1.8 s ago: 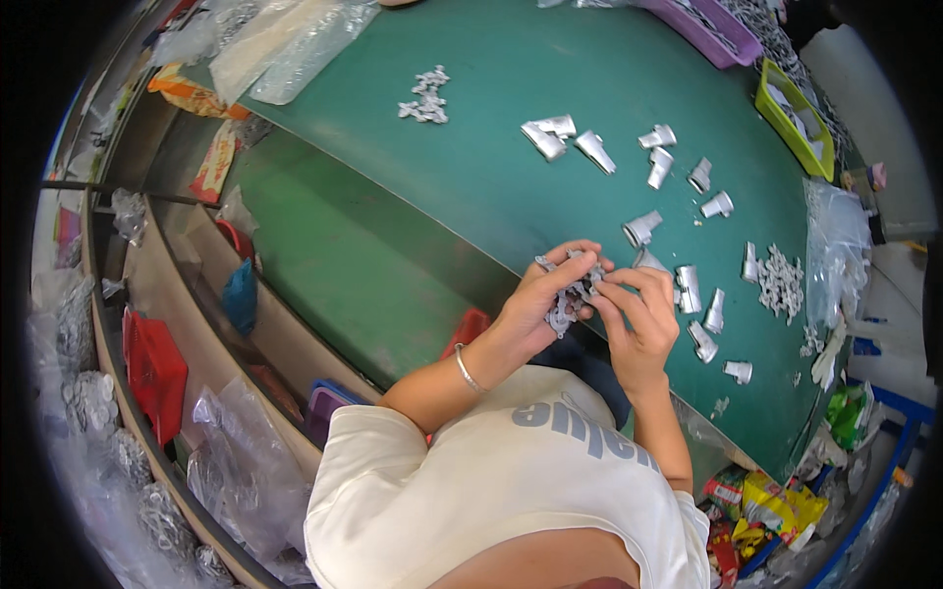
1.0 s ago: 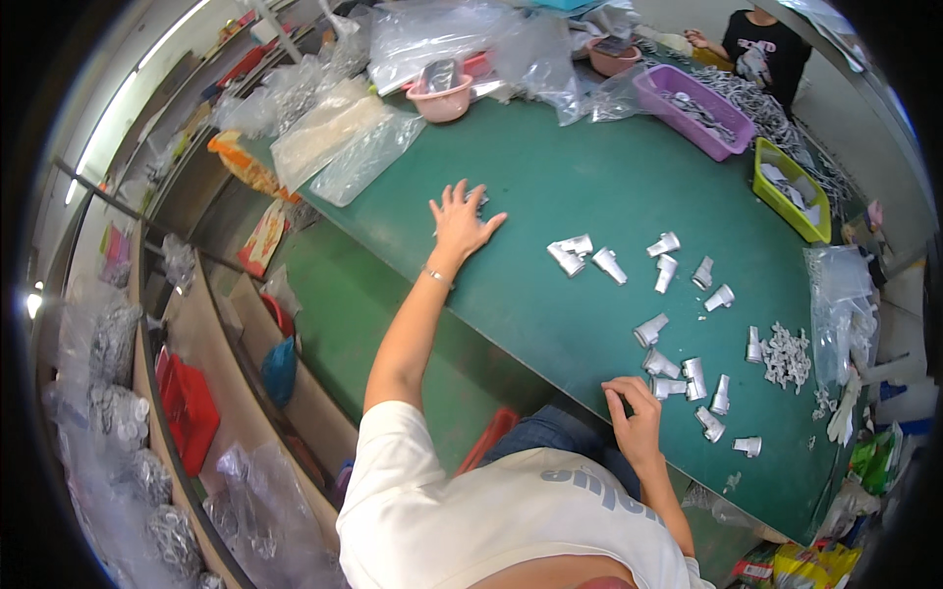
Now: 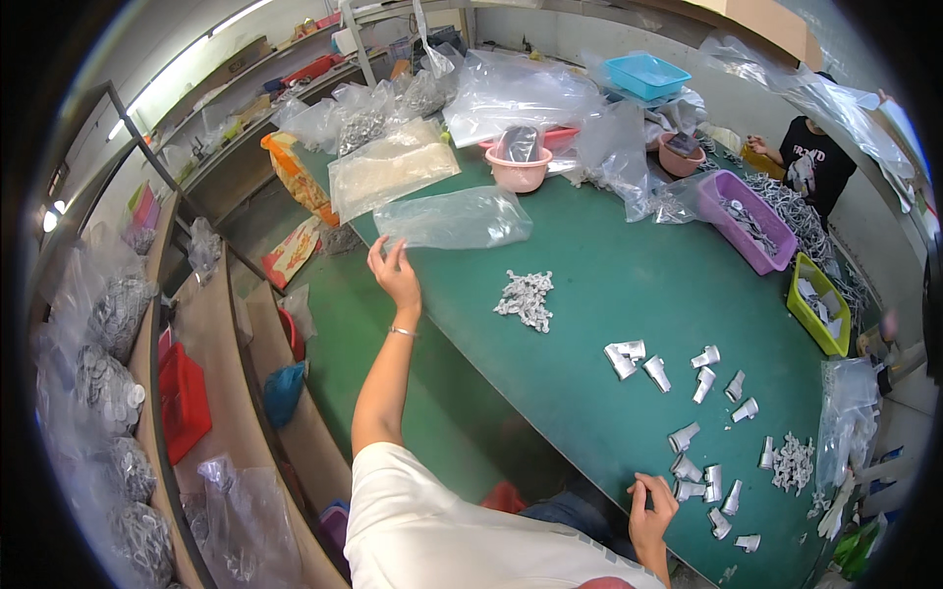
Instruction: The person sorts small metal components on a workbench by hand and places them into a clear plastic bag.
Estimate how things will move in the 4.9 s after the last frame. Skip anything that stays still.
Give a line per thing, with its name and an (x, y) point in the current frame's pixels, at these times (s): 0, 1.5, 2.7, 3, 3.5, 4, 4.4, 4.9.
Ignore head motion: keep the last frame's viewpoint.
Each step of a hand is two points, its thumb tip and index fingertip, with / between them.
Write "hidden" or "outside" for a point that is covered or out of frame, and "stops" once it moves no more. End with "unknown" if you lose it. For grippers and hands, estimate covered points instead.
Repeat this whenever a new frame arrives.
clear plastic bag: (451, 218) (685, 392) (794, 370) (791, 372) (788, 371) (784, 372) (783, 372) (784, 354)
heap of small gray metal parts: (793, 462) (793, 462) (786, 458) (788, 459) (787, 459) (788, 459) (801, 464) (788, 444)
left hand: (402, 253)/(404, 243) (637, 405)/(655, 397) (788, 397)/(787, 389) (793, 392)/(793, 388) (794, 381)/(795, 378) (787, 391)/(788, 387) (788, 399)/(789, 396) (801, 413)/(803, 410)
right hand: (638, 484)/(637, 480) (664, 444)/(657, 423) (762, 478)/(789, 453) (766, 479)/(793, 453) (771, 479)/(789, 456) (771, 483)/(788, 461) (799, 473)/(809, 455) (800, 420)/(791, 421)

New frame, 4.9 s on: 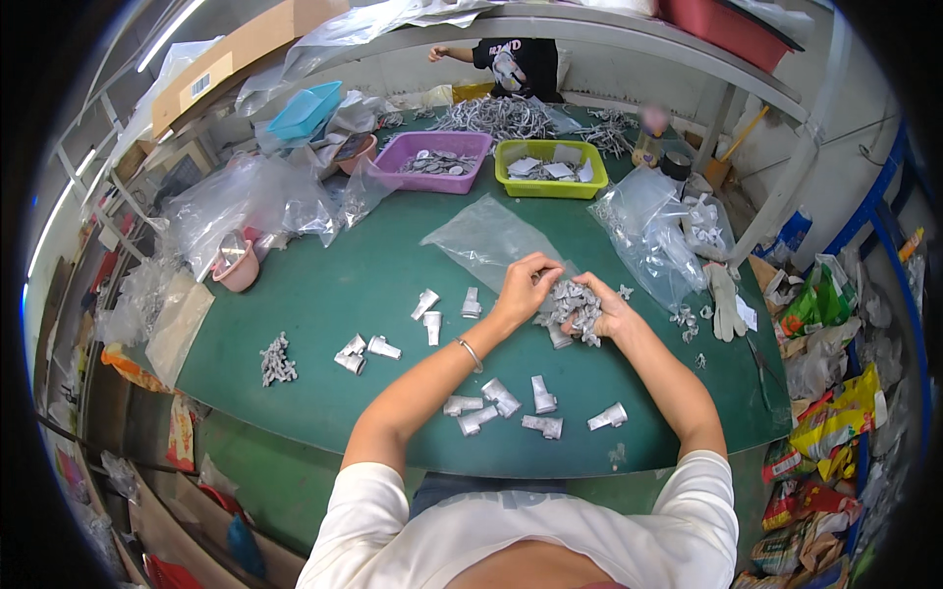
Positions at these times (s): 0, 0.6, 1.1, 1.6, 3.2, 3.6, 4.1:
clear plastic bag: (494, 243) (518, 231) (500, 252) (503, 238) (555, 266) (543, 265) (543, 265)
heap of small gray metal parts: (572, 308) (595, 279) (585, 286) (600, 280) hidden (518, 271) (518, 271)
left hand: (558, 273)/(560, 270) (559, 286)/(558, 266) (552, 275)/(558, 256) (556, 299)/(565, 267) (560, 259)/(528, 220) (553, 341)/(536, 304) (520, 358)/(506, 327)
right hand: (573, 277)/(563, 286) (599, 247)/(588, 252) (589, 258)/(582, 263) (608, 253)/(601, 259) (622, 300)/(636, 264) (596, 357)/(592, 311) (596, 336)/(601, 303)

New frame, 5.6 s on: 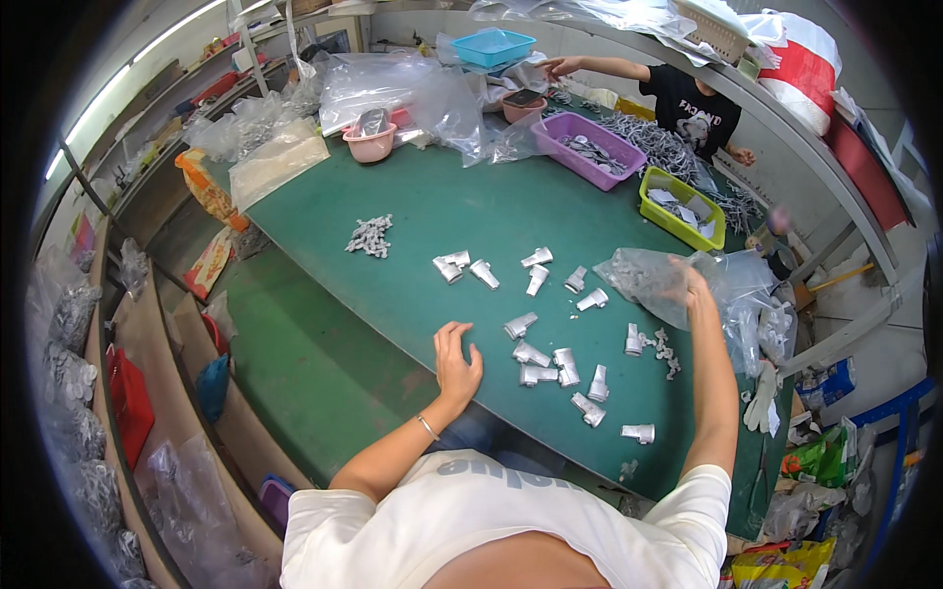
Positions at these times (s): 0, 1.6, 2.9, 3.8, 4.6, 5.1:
clear plastic bag: (651, 283) (667, 294) (667, 294) (667, 294) (668, 289) (664, 283)
empty clear plastic bag: hidden (379, 83) (420, 74) (534, 79) (801, 200) (801, 200)
left hand: (471, 348)/(468, 327) (227, 199)/(218, 200) (399, 38)/(404, 39) (562, 70)/(578, 68) (655, 308)/(691, 309) (653, 310)/(664, 308)
right hand: (669, 257)/(662, 261) (751, 411)/(759, 409) (739, 493)/(751, 484) (676, 418)/(689, 406) (637, 361)/(649, 349) (645, 358)/(653, 351)

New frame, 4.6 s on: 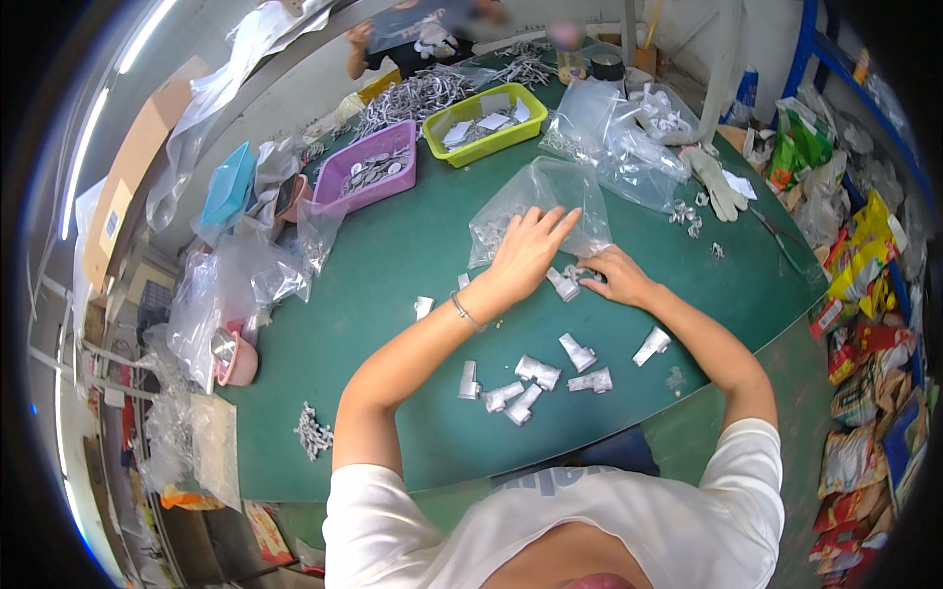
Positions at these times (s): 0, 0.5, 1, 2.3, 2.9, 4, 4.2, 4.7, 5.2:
clear plastic bag: (542, 209) (534, 208) (541, 215) (529, 188) (592, 208) (597, 211) (601, 196) (633, 213) (647, 218)
heap of small gray metal parts: (492, 236) (492, 236) (492, 236) (485, 239) (593, 242) (593, 248) (596, 240) (639, 240) (638, 244)
left hand: (549, 246)/(577, 213) (549, 249)/(556, 237) (557, 224)/(536, 199) (511, 173)/(513, 178) (541, 201)/(537, 195) (547, 164)/(559, 184) (530, 155)/(542, 173) (581, 181)/(566, 166) (529, 403)/(527, 375)
right hand: (587, 286)/(584, 266) (590, 278)/(589, 265) (616, 250)/(616, 247) (571, 163)/(573, 175) (641, 147)/(630, 155) (648, 181)/(646, 179) (647, 166)/(662, 177) (670, 149)/(662, 150) (651, 359)/(646, 335)

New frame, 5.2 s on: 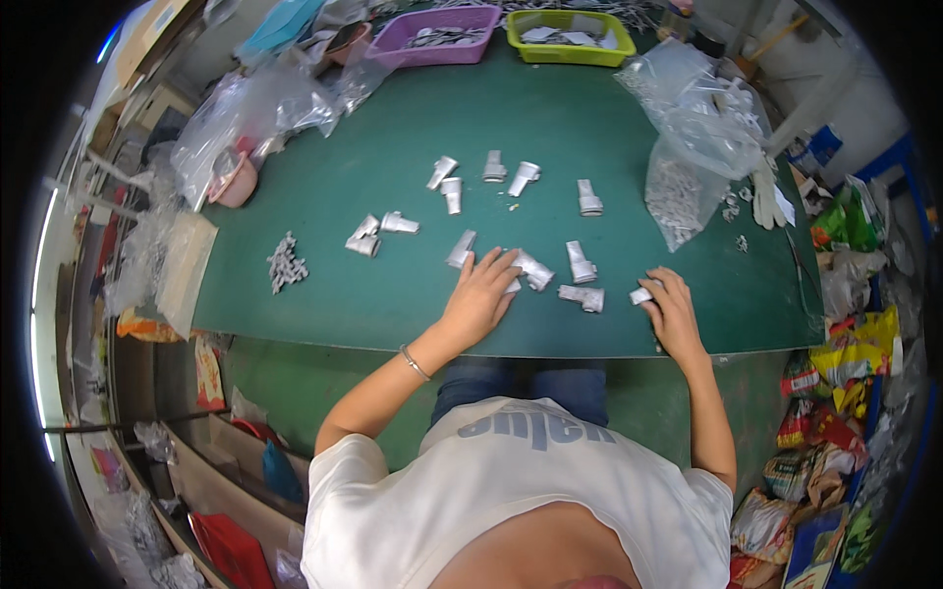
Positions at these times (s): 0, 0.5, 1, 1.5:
silver metal tube fitting: (362, 244) (364, 238) (457, 273) (459, 275)
silver metal tube fitting: (399, 224) (399, 224) (459, 220) hidden
silver metal tube fitting: (441, 172) (441, 172) (441, 172) (485, 195)
silver metal tube fitting: (451, 194) (451, 194) (451, 194) (490, 213)
silver metal tube fitting: (523, 178) (523, 178) (523, 178) (513, 200)
silver metal tube fitting: (644, 294) (596, 264) (546, 236) (529, 235)
silver metal tube fitting: (589, 197) (587, 184) (558, 242) (556, 243)
left hand: (512, 298)/(520, 268) (408, 249)/(381, 226) (460, 266)/(447, 229) (493, 196)/(496, 176)
right hand: (645, 307)/(649, 281) (586, 192)/(594, 178) (551, 246)/(540, 227) (513, 209)/(509, 181)

